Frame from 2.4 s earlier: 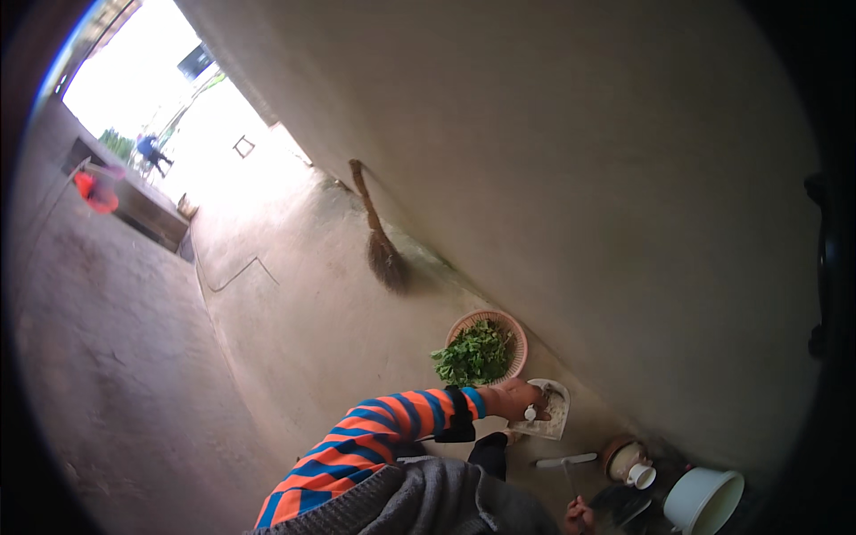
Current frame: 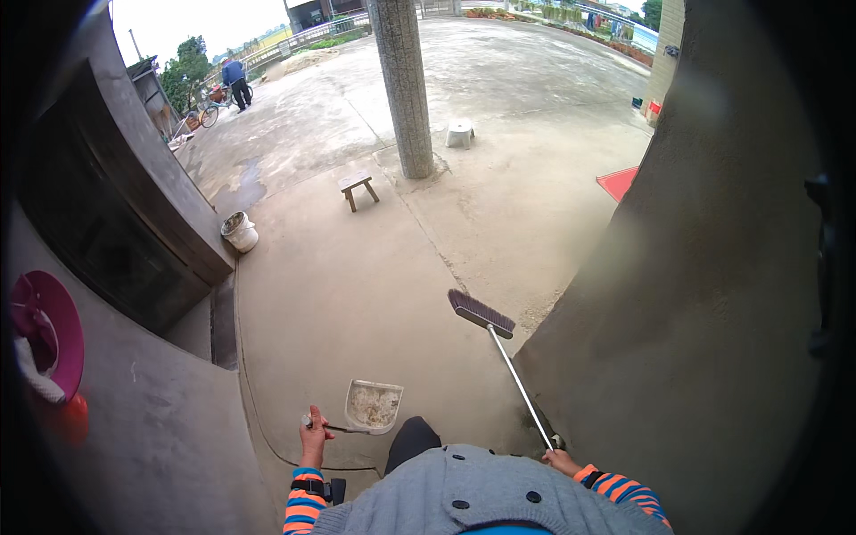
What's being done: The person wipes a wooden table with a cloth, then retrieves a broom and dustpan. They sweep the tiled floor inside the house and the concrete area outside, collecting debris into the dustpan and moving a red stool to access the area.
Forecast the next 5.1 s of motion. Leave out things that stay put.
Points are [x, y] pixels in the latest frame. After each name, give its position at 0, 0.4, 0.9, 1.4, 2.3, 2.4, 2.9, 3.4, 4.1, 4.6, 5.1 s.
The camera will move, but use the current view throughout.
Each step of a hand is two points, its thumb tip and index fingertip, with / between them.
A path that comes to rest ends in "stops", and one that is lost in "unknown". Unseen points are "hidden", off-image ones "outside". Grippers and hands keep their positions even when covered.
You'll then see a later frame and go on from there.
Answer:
long-handled broom with dark bristles: [510, 365] [503, 292] [553, 240] [601, 195] [665, 177] [674, 175] [698, 179] [724, 211] [746, 252] [752, 297] [770, 350]
dirty white long-handled dustpan: [372, 407] [406, 277] [469, 204] [530, 158] [647, 148] [657, 151] [694, 167] [721, 192] [754, 236] [771, 272] [792, 317]
left hand: [315, 405]/[325, 423] [373, 262]/[371, 278] [435, 165]/[430, 179] [513, 127]/[510, 138] [635, 126]/[632, 129] [645, 128]/[642, 131] [688, 150]/[684, 153] [723, 178]/[718, 180] [759, 229]/[755, 227] [777, 261]/[774, 259] [798, 298]/[796, 297]
right hand: [546, 450]/[545, 458] [520, 373]/[518, 380] [544, 292]/[544, 291] [589, 241]/[587, 240] [655, 198]/[652, 198] [663, 194]/[660, 194] [688, 189]/[687, 187] [708, 214]/[709, 211] [731, 247]/[731, 245] [740, 279]/[740, 277] [760, 325]/[759, 324]

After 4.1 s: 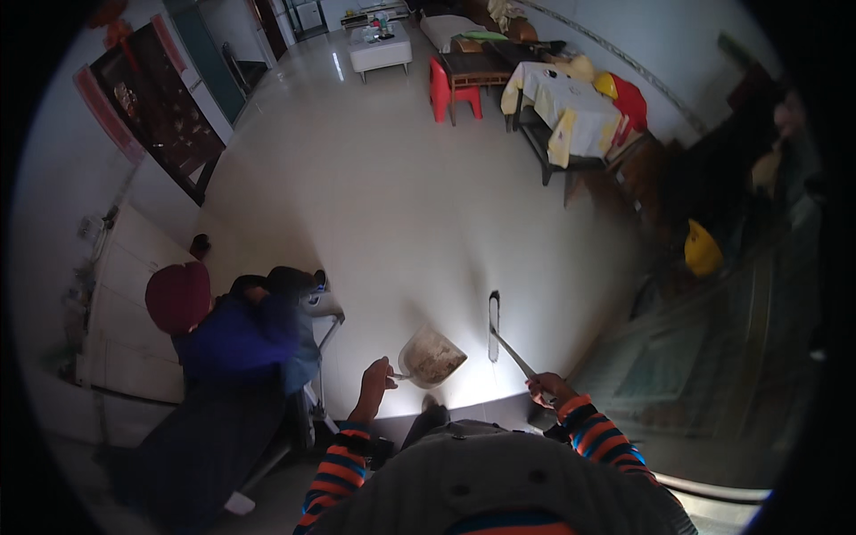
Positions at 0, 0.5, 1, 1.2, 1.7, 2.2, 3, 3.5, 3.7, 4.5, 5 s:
long-handled broom with dark bristles: [506, 346] [520, 274] [492, 183] [479, 173] [488, 136] [494, 135] [429, 105] [411, 117] [420, 111] [418, 114] [437, 108]
dirty white long-handled dustpan: [432, 358] [406, 292] [385, 203] [388, 185] [403, 147] [405, 127] [408, 126] [405, 127] [407, 127] [409, 130] [415, 138]
left hand: [383, 359]/[391, 372] [351, 255]/[356, 265] [340, 152]/[343, 159] [351, 135]/[354, 141] [373, 99]/[374, 103] [384, 80]/[383, 82] [392, 78]/[391, 83] [393, 78]/[392, 83] [393, 79]/[391, 84] [391, 82]/[388, 86] [411, 77]/[408, 85]
right hand: [533, 378]/[532, 383] [537, 315]/[539, 319] [505, 222]/[505, 225] [488, 207]/[488, 210] [490, 159]/[488, 160] [485, 151]/[486, 154] [422, 113]/[422, 115] [398, 128]/[398, 130] [411, 119]/[408, 122] [398, 121]/[395, 122] [412, 111]/[409, 113]

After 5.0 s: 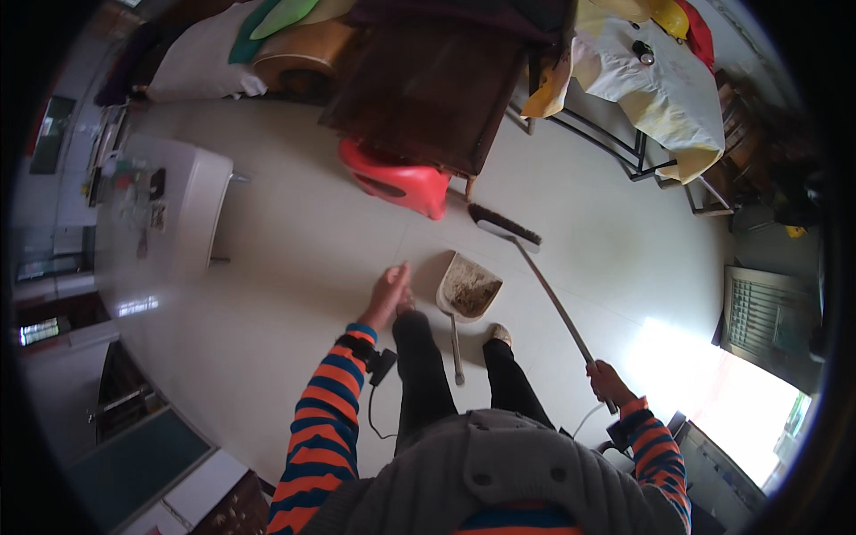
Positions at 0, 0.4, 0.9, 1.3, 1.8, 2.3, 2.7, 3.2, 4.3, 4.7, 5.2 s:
long-handled broom with dark bristles: [539, 276] [533, 312] [518, 299] [452, 225] [422, 176] [456, 270] [461, 279] [522, 279] [603, 201] [600, 206] [600, 164]
dirty white long-handled dustpan: [467, 288] [467, 288] [467, 288] [467, 288] [467, 288] [467, 288] [467, 288] [467, 288] [468, 290] [467, 290] [446, 285]
small red plastic chair: [396, 181] [393, 180] [374, 219] [310, 298] [306, 319] [301, 308] [311, 265] [371, 212] [401, 202] stops
left hand: [407, 267]/[407, 273] [374, 168]/[379, 181] [338, 247]/[343, 249] [279, 335]/[288, 334] [276, 366]/[287, 362] [264, 351]/[274, 346] [264, 302]/[275, 299] [326, 226]/[339, 230] [453, 382]/[443, 373] [416, 398]/[414, 389] [404, 395]/[399, 401]
right hand: [589, 367]/[590, 377] [591, 421]/[593, 431] [594, 399]/[601, 382] [533, 314]/[538, 304] [438, 207]/[442, 203] [521, 360]/[526, 351] [510, 361]/[514, 355] [532, 409]/[539, 412] [581, 255]/[577, 263] [574, 275]/[574, 282] [576, 226]/[578, 230]

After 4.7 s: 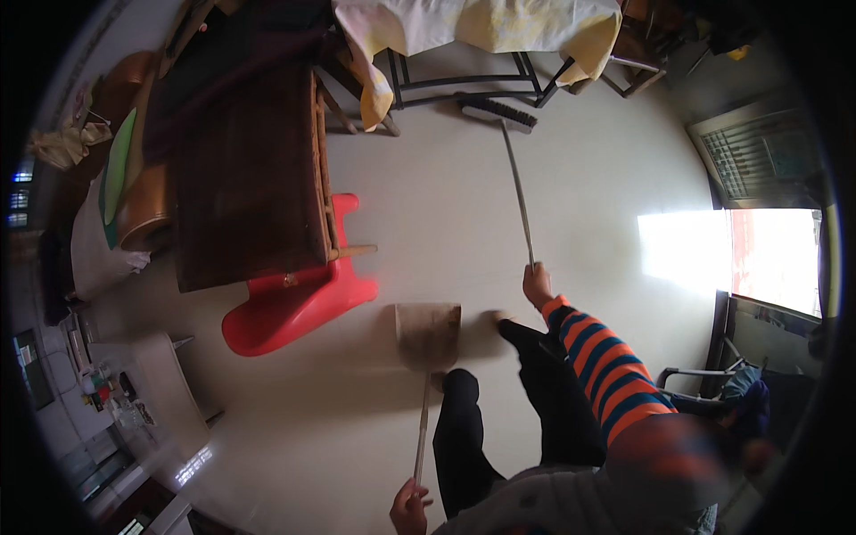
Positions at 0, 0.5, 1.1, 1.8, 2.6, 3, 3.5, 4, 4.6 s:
long-handled broom with dark bristles: [514, 169] [492, 115] [457, 119] [526, 217] [502, 80] [475, 66] [469, 47] [505, 58] [413, 62]
dirty white long-handled dustpan: [428, 336] [407, 341] [404, 345] [409, 340] [405, 353] [399, 373] stops
left hand: [416, 494]/[413, 483] [402, 497]/[405, 498] [397, 494]/[399, 494] [408, 496]/[415, 493] [463, 516]/[472, 513] [547, 503]/[545, 498] [565, 490]/[563, 487] [562, 492]/[564, 487] [551, 488]/[557, 483]
right hand: [527, 265]/[532, 270] [505, 199]/[509, 202] [502, 201]/[506, 191] [664, 315]/[669, 320] [571, 123]/[581, 139] [544, 94]/[555, 104] [515, 58]/[529, 66] [626, 104]/[638, 117] [445, 65]/[455, 72]

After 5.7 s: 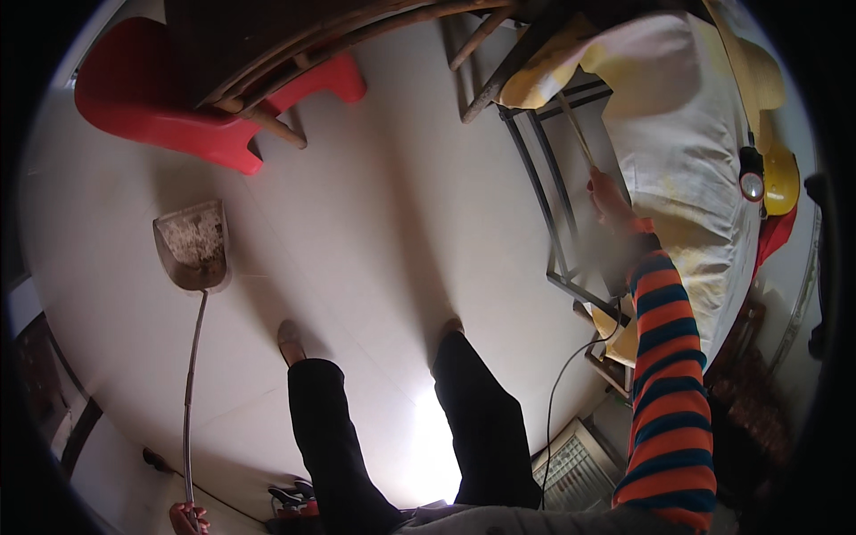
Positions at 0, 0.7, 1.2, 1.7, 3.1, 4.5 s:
long-handled broom with dark bristles: [575, 130] [548, 206] [603, 215] [609, 233] [481, 228] [456, 253]
dirty white long-handled dustpan: [193, 247] [195, 245] [195, 246] [197, 245] [211, 253] [216, 258]
left hand: [180, 509]/[194, 512] [166, 497]/[164, 493] [162, 501]/[167, 497] [165, 504]/[171, 501] [117, 442]/[114, 425] [117, 411]/[112, 394]
right hand: [591, 176]/[588, 197] [544, 355]/[534, 368] [570, 337]/[555, 347] [600, 309]/[590, 324] [445, 373]/[447, 375] [433, 402]/[435, 405]

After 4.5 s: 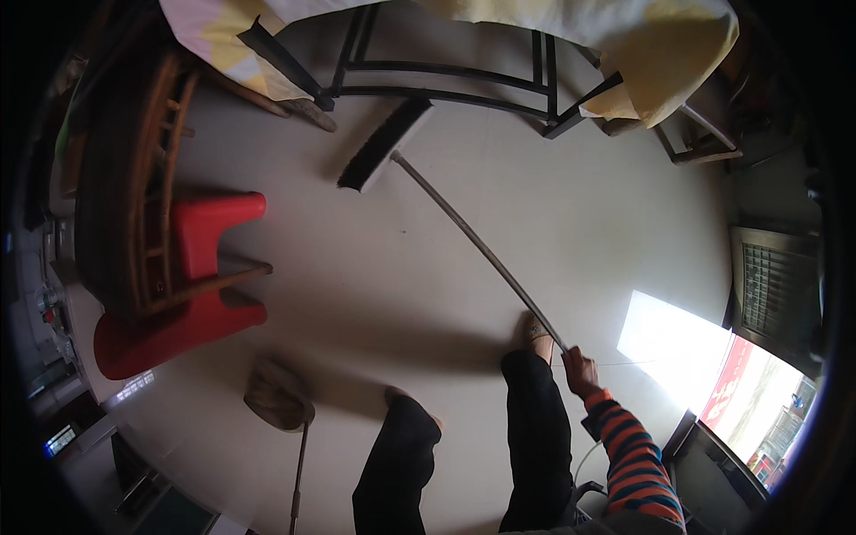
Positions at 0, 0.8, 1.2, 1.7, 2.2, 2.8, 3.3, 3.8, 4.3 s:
long-handled broom with dark bristles: [451, 214] [511, 132] [520, 219] [549, 322] [657, 279] [647, 52] [655, 120] [677, 204] [709, 237]
dirty white long-handled dustpan: [278, 395] [281, 393] [274, 398] [265, 414] [310, 409] [368, 365] [353, 354] [339, 376] [346, 375]
left hand: outside/[261, 534] outside outside outside outside outside outside outside outside
right hand: [565, 357]/[572, 358] [525, 248]/[527, 259] [546, 396]/[550, 393] [630, 494]/[637, 493] [673, 437]/[671, 458] [664, 131]/[663, 151] [702, 213]/[702, 221] [734, 304]/[735, 303] [731, 411]/[727, 419]

